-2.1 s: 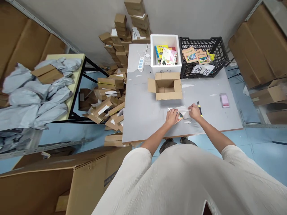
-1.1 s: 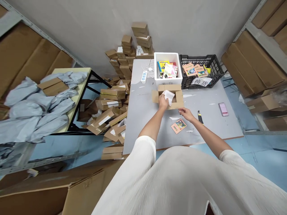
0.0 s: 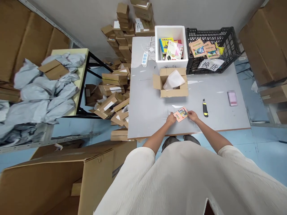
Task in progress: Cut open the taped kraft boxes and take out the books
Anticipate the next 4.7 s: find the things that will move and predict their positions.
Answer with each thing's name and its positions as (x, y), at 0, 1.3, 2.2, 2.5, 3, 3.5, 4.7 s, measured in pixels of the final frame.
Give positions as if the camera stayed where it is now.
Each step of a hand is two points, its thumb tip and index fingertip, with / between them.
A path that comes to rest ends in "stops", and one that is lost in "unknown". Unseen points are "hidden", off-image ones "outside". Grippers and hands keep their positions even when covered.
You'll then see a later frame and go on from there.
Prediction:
small orange book: (181, 114) (178, 113) (185, 108) (184, 105) (184, 106) (181, 100) (211, 81)
left hand: (176, 118)/(175, 115) (177, 117)/(173, 112) (181, 111)/(179, 109) (186, 103)/(184, 105) (182, 102)/(180, 105) (181, 97)/(180, 99) (208, 88)/(204, 89)
right hand: (187, 115)/(186, 113) (183, 117)/(181, 117) (187, 111)/(186, 110) (185, 111)/(184, 106) (187, 107)/(189, 106) (182, 103)/(183, 102) (215, 88)/(213, 87)

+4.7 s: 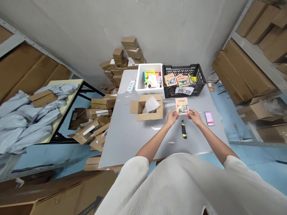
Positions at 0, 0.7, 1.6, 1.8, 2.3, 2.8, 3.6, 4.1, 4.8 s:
small orange book: (182, 106) (184, 82) (182, 81) (182, 81) (182, 81) (182, 81) (182, 81) (182, 81) hidden
white wrapping sleeve: (152, 105) (152, 105) (152, 105) (152, 105) (152, 105) (152, 105) (125, 113) (82, 118) hidden
open kraft box: (149, 107) (149, 107) (149, 107) (149, 107) (150, 109) (152, 108) (130, 115) (98, 117) (79, 150)
left hand: (181, 112)/(178, 113) (182, 89)/(181, 90) (177, 100)/(176, 98) (170, 105)/(170, 103) (137, 115)/(132, 108) (142, 112)/(144, 113) (118, 126)/(119, 125) (76, 137)/(75, 131) (74, 157)/(72, 151)
right hand: (186, 112)/(187, 110) (187, 88)/(188, 89) (183, 99)/(182, 98) (179, 105)/(178, 103) (164, 112)/(164, 109) (161, 114)/(162, 110) (136, 119)/(136, 116) (99, 119)/(109, 111) (99, 134)/(104, 129)

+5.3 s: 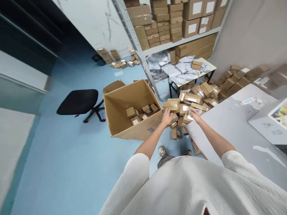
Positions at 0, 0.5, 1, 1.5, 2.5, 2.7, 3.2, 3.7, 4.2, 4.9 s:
larger taped kraft box with label: (136, 121) (136, 121) (136, 121) (136, 121) (137, 125) (139, 124) (140, 123) (134, 110) (144, 88) (201, 110)
left hand: (172, 113)/(171, 109) (143, 118)/(144, 114) (125, 123)/(127, 119) (127, 121)/(128, 119) (139, 129)/(137, 129) (139, 128)/(137, 129) (140, 128)/(138, 128) (134, 117)/(133, 114) (139, 99)/(138, 91) unknown
right hand: (188, 110)/(189, 110) (157, 112)/(158, 111) (141, 112)/(142, 112) (140, 111)/(140, 112) (143, 131)/(142, 128) (145, 130)/(144, 127) (141, 127)/(143, 126) (137, 114)/(139, 112) (142, 97)/(148, 94) (197, 120)/(203, 117)

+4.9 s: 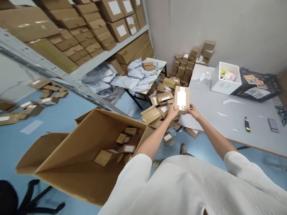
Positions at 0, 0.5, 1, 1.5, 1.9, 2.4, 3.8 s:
larger taped kraft box with label: (182, 100) (199, 105) stops
right hand: (185, 109)/(187, 104) (202, 113)/(202, 109) (190, 108)/(189, 104) (145, 127)/(143, 125) (127, 136)/(125, 135) (133, 137)/(132, 137) (152, 138)/(152, 133)

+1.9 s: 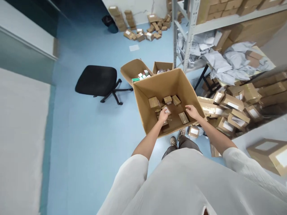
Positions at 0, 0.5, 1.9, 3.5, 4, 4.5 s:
taped kraft box with label: (183, 118) (183, 118) (183, 116) (181, 102) (226, 113) (254, 135)
right hand: (186, 109)/(184, 107) (180, 109)/(179, 108) (182, 120)/(185, 115) (188, 102)/(186, 101) (233, 119)/(229, 116) (257, 142)/(256, 139)

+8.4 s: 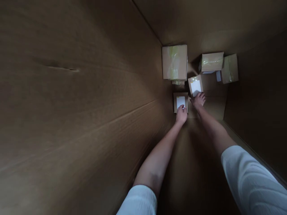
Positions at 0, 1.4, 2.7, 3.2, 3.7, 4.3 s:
taped kraft box with label: (196, 86) (185, 79) outside outside outside outside
left hand: (185, 107)/(185, 105) (177, 89)/(178, 82) unknown
right hand: (190, 97)/(199, 93) (189, 93)/(191, 89) outside outside outside outside

